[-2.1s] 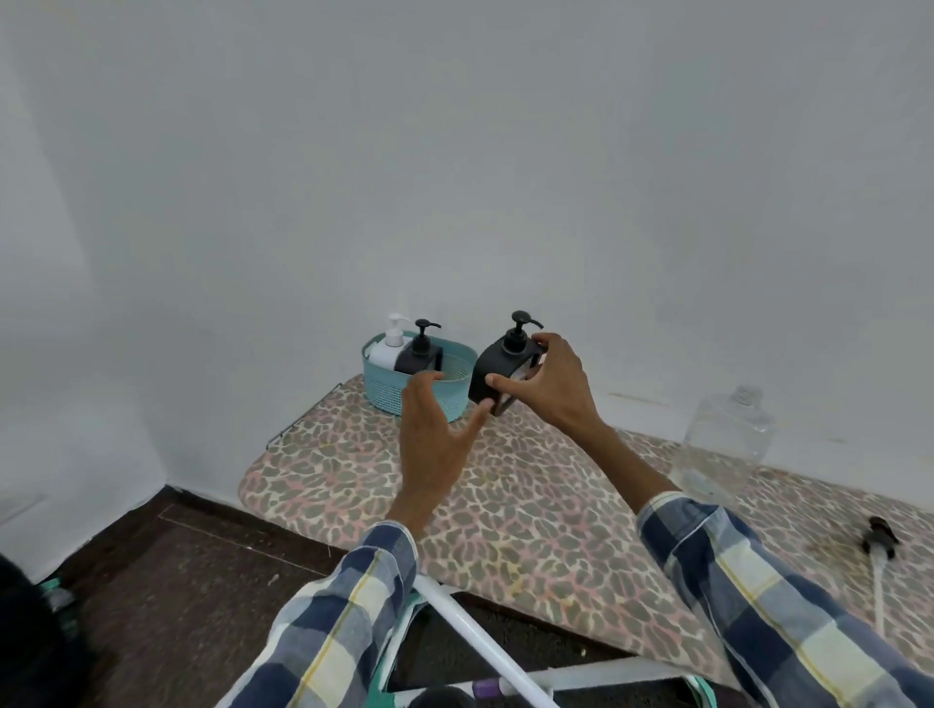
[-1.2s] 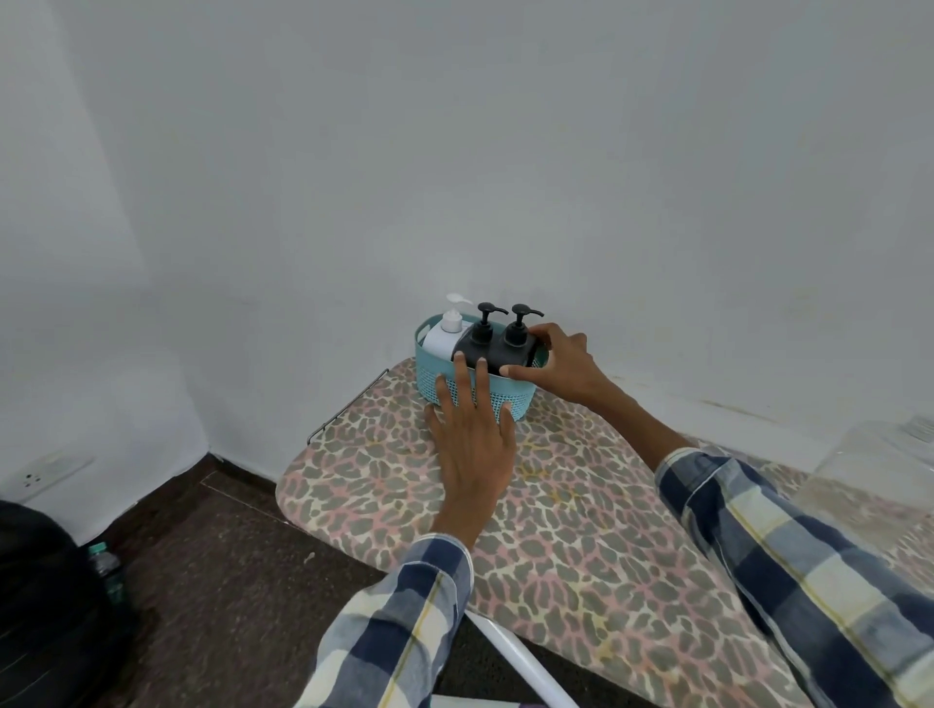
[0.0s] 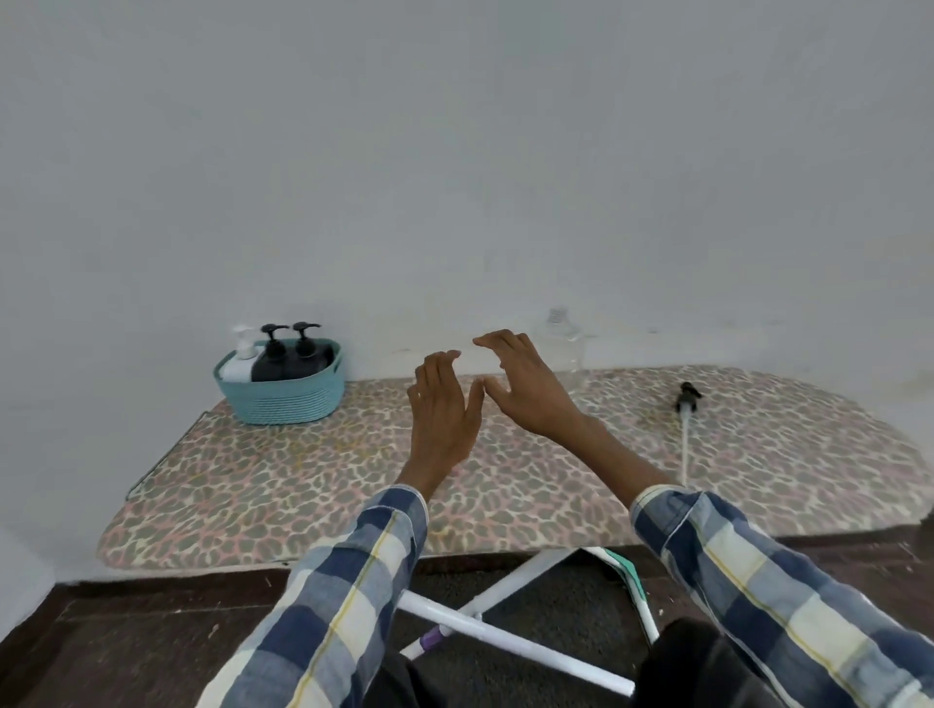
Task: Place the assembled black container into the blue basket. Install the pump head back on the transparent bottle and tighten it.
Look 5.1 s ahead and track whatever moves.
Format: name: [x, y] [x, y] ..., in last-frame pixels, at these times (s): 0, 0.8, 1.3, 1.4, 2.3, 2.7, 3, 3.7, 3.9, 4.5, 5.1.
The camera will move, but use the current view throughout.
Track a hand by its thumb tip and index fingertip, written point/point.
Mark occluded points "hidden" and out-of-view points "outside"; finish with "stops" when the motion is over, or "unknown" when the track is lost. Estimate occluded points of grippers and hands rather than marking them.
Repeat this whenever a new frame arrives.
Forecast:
transparent bottle: [559, 353] [572, 369] [585, 373] [580, 374] [532, 383] [532, 383] [524, 384] [491, 392] stops
black pump head with tube: [686, 400] [687, 402] [694, 393] [698, 390] [694, 328] [701, 294] [636, 259] [491, 317] [477, 316] stops
left hand: [476, 377]/[458, 359] [613, 349]/[566, 321] [621, 365]/[588, 323] [613, 367]/[583, 323] [567, 380]/[544, 334] [566, 382]/[543, 333] [556, 379]/[531, 333] [521, 361]/[477, 338] [505, 347]/[470, 331] [512, 353]/[485, 333] [512, 347]/[481, 326]
right hand: [483, 377]/[478, 343] [697, 399]/[691, 386] [696, 393]/[695, 390] [707, 385]/[708, 382] [696, 321]/[704, 323] [701, 291]/[710, 289] [637, 266]/[649, 252] [494, 332]/[504, 316] [483, 332]/[488, 312] [473, 334]/[490, 318] [481, 336]/[471, 316]

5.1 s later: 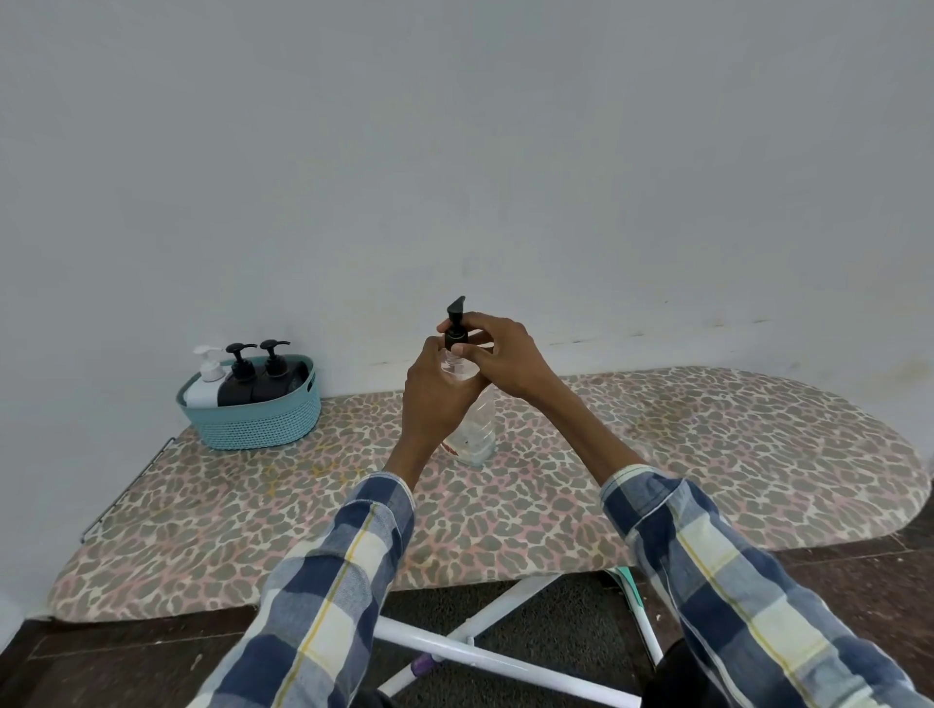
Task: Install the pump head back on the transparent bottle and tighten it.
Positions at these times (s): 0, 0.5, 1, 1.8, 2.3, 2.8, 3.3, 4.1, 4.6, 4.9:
left hand: [491, 361]/[458, 338] [493, 366]/[461, 347] [483, 371]/[459, 349] [491, 369]/[461, 347] [491, 367]/[460, 345] [488, 370]/[461, 346] [486, 374]/[460, 346] [478, 373]/[453, 350] [462, 367]/[445, 353] [466, 371]/[445, 354]
right hand: [457, 350]/[446, 330] [443, 356]/[468, 340] [441, 353]/[461, 338] [448, 353]/[465, 336] [455, 353]/[453, 329] [449, 352]/[457, 335] [448, 354]/[456, 335] [446, 354]/[455, 335] [453, 352]/[470, 326] [456, 352]/[456, 330]

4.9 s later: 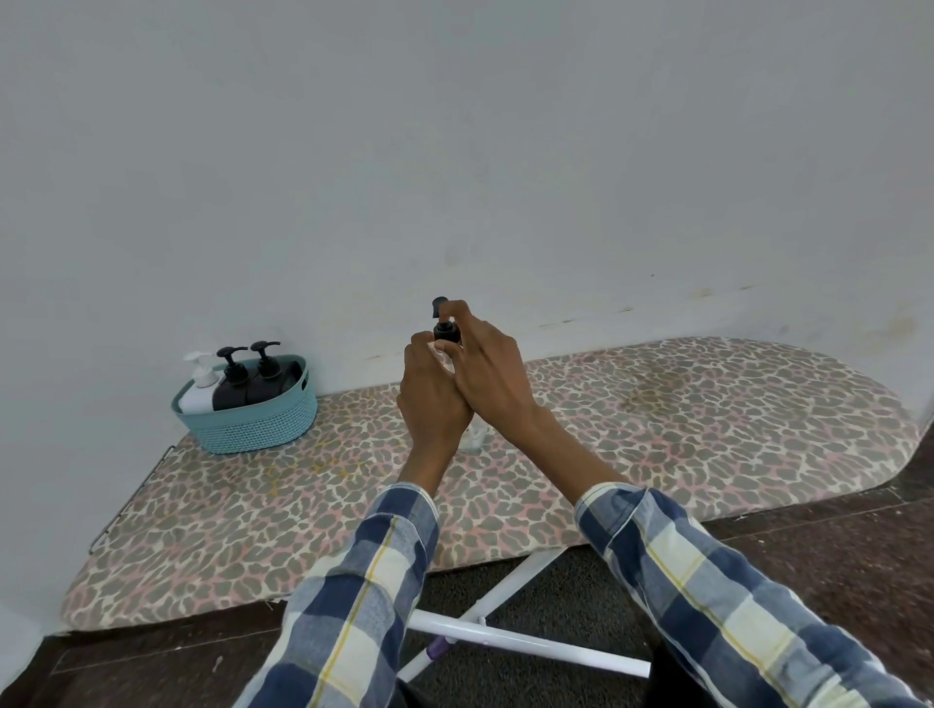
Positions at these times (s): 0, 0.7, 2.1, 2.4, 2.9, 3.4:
transparent bottle: [466, 401] [464, 402] [484, 380] [548, 359] [657, 321] [664, 313]
black pump head with tube: [445, 326] [442, 326] [485, 307] [544, 294] [659, 257] [667, 251]
left hand: [456, 357]/[434, 342] [453, 357]/[432, 343] [479, 417]/[459, 388] [538, 394]/[518, 373] [650, 372]/[631, 333] [652, 375]/[636, 336]
right hand: [444, 339]/[443, 316] [444, 342]/[438, 309] [492, 395]/[508, 381] [563, 392]/[578, 361] [670, 361]/[685, 322] [680, 355]/[687, 325]

